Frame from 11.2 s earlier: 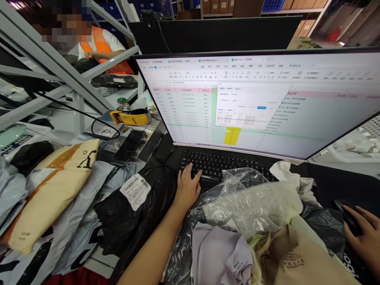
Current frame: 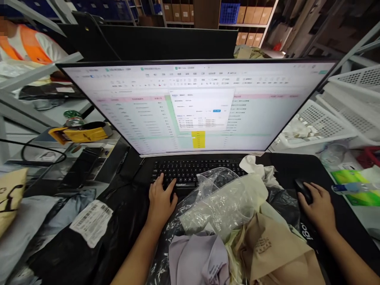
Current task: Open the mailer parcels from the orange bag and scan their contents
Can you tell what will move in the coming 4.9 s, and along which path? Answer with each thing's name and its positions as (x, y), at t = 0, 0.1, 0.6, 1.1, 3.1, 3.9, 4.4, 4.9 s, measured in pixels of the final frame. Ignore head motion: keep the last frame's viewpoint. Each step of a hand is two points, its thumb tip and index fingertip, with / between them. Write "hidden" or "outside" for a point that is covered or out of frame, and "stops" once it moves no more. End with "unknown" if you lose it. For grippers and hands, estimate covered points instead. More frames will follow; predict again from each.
lilac garment: (198, 260) (198, 260) (198, 260) (198, 260) hidden hidden outside hidden
clear plastic zip bag: (207, 184) (207, 184) (207, 184) (207, 184) (199, 237) outside hidden hidden
small white paper card: hidden hidden hidden hidden (228, 246) hidden hidden outside
black computer mouse: (304, 191) (305, 191) (305, 192) (307, 190) (329, 203) hidden hidden hidden
left hand: (173, 192)/(175, 180) (173, 192)/(176, 179) (173, 192)/(175, 179) (177, 193)/(178, 181) (223, 176)/(219, 173) unknown

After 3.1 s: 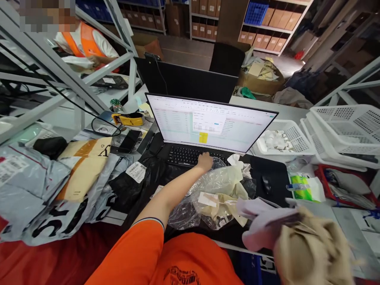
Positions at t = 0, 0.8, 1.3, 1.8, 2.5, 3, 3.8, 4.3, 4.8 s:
lilac garment: hidden hidden (141, 265) outside outside outside outside outside outside
beige garment: hidden hidden (144, 249) outside hidden hidden outside outside outside
clear plastic zip bag: (193, 194) (168, 226) (130, 274) outside outside outside outside outside outside
small white paper card: (208, 199) hidden hidden (175, 247) (153, 271) outside outside outside outside

